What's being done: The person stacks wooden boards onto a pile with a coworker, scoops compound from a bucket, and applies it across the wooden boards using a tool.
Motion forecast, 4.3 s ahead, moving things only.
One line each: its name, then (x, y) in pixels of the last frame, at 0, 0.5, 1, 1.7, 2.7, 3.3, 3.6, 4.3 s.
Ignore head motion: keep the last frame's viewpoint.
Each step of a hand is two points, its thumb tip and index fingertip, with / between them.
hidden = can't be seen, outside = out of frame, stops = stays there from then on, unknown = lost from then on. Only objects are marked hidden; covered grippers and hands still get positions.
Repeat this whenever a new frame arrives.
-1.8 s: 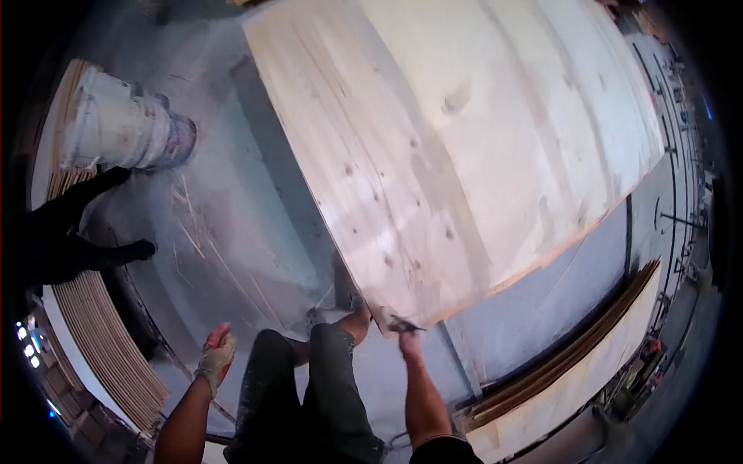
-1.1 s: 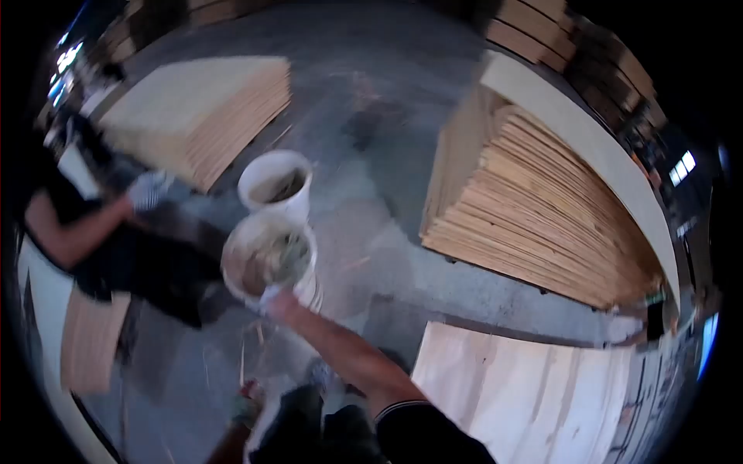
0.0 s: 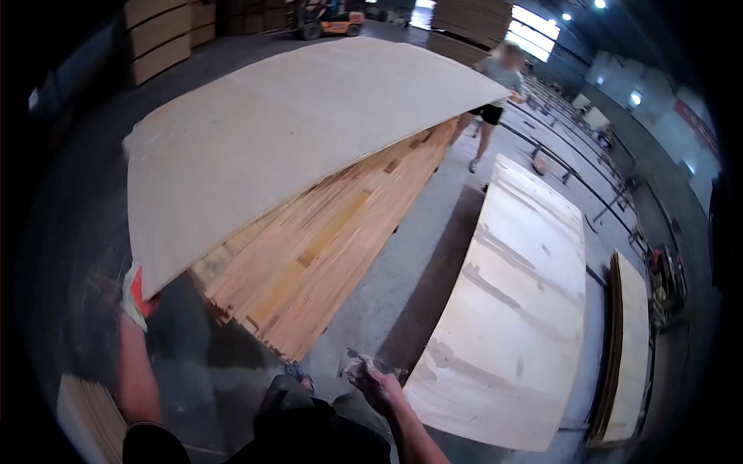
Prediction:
putty scraper: (358, 367) hidden hidden hidden (397, 458) outside outside (196, 370)
thin plywood sheet: (296, 128) (301, 192) (379, 196) (516, 210) (509, 325) stops
left hand: (133, 263)/(146, 261) (263, 425)/(284, 423) unknown
right hand: (369, 362)/(355, 363) (384, 381)/(368, 380) unknown

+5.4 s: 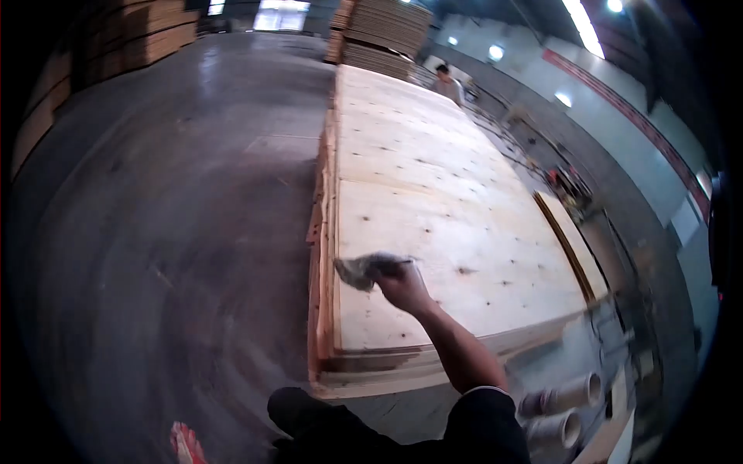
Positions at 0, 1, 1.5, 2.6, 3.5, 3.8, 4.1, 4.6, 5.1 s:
putty scraper: (369, 269) (377, 150) (493, 205) (349, 170) (387, 95) (432, 104) (442, 127) (349, 99) (341, 96)
left hand: (181, 437)/(179, 428) (327, 119)/(334, 113) (343, 135)/(351, 134) (357, 118)/(362, 111) (352, 88)/(355, 85) (356, 85)/(355, 84) (351, 87)/(348, 86) (353, 79)/(351, 81) (344, 80)/(349, 77)
right hand: (367, 269)/(361, 264) (378, 149)/(382, 149) (499, 197)/(497, 203) (353, 168)/(357, 170) (387, 91)/(390, 96) (431, 102)/(432, 107) (442, 124)/(446, 128) (353, 97)/(356, 98) (343, 94)/(346, 97)

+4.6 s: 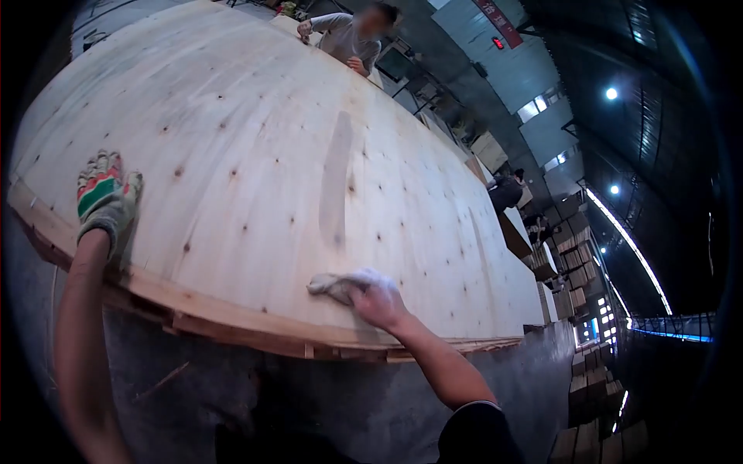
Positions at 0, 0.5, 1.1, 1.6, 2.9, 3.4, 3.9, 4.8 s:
putty scraper: (334, 287) (332, 311) (140, 133) (147, 18) hidden (71, 101) (70, 112) outside
left hand: (134, 185)/(113, 187) (121, 225)/(109, 192) unknown
right hand: (352, 277)/(349, 269) (337, 304)/(334, 295) (134, 134)/(142, 134) (143, 16)/(150, 22) unknown

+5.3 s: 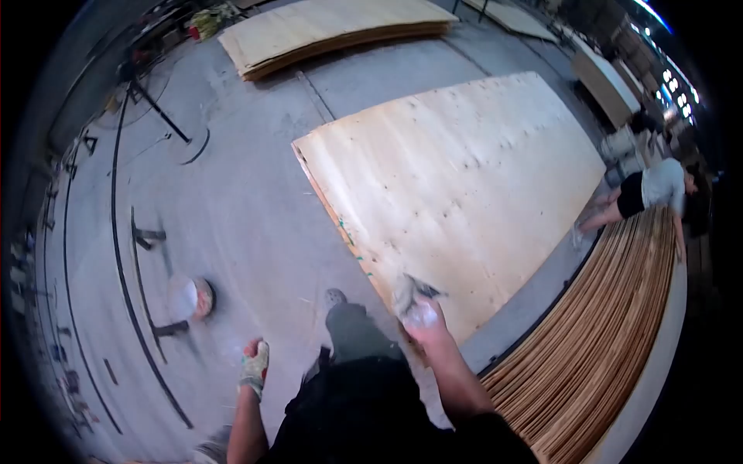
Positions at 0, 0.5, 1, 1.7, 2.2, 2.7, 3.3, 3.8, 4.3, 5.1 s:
putty scraper: (414, 292) (305, 98) (320, 94) (329, 111) (454, 170) (457, 172) (417, 121) (423, 94) (439, 92) (539, 140)
left hand: (262, 348)/(259, 345) (187, 251)/(187, 259) (235, 52)/(235, 59) (407, 76)/(405, 78) (469, 133)/(481, 134) (467, 134)/(481, 134) (464, 141)/(479, 141) (478, 119)/(478, 125) (482, 103)/(493, 107) (526, 116)/(535, 118)
right hand: (420, 292)/(402, 281) (305, 98)/(296, 101) (320, 91)/(322, 92) (328, 109)/(332, 117) (451, 168)/(452, 173) (452, 171)/(456, 171) (412, 117)/(414, 120) (424, 93)/(424, 95) (435, 90)/(440, 93) (538, 137)/(539, 143)

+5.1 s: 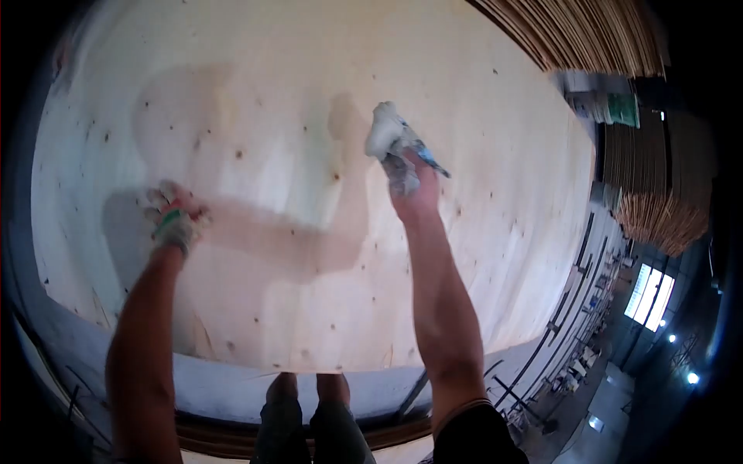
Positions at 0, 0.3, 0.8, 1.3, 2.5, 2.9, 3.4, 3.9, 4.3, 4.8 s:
putty scraper: (398, 139) (351, 89) (292, 348) (289, 368) (356, 314) (364, 350) (407, 368) (324, 371) (363, 350) (306, 344)
left hand: (203, 215)/(169, 185) (203, 215)/(166, 184) (195, 243)/(172, 205) (190, 294)/(169, 257) (245, 242)/(214, 206) (226, 326)/(205, 288) (219, 318)/(210, 290) (213, 309)/(203, 276) (225, 318)/(207, 282) (226, 320)/(207, 283)
right hand: (407, 149)/(402, 135) (354, 89)/(355, 87) (302, 362)/(301, 350) (290, 375)/(288, 363) (367, 325)/(366, 316) (365, 354)/(366, 348) (402, 368)/(403, 364) (331, 381)/(334, 372) (360, 354)/(366, 345) (303, 351)/(305, 343)

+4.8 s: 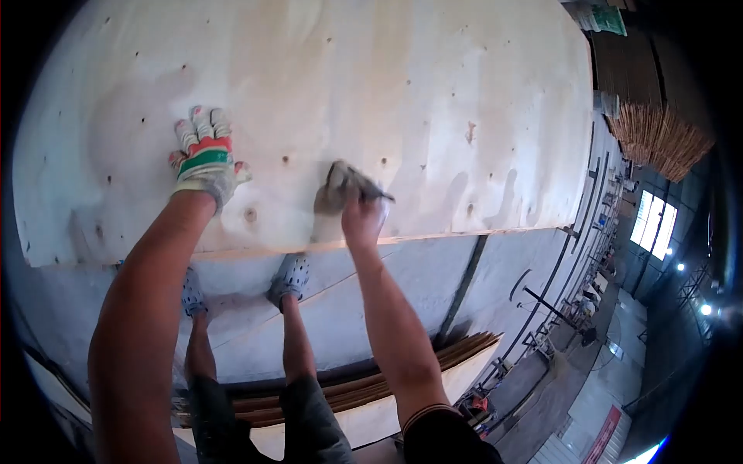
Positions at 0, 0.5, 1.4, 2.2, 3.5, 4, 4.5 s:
putty scraper: (353, 186) (259, 306) (107, 246) (63, 239) (56, 242) (38, 235) (59, 243)
left hand: (241, 168)/(217, 112) (86, 166)/(83, 155) (57, 216)/(38, 207) (43, 218)/(44, 201) unknown
right hand: (350, 198)/(352, 185) (251, 311)/(253, 305) (115, 262)/(116, 251) (59, 243)/(65, 236) (55, 248)/(56, 239) (40, 243)/(38, 236) (64, 247)/(55, 235)

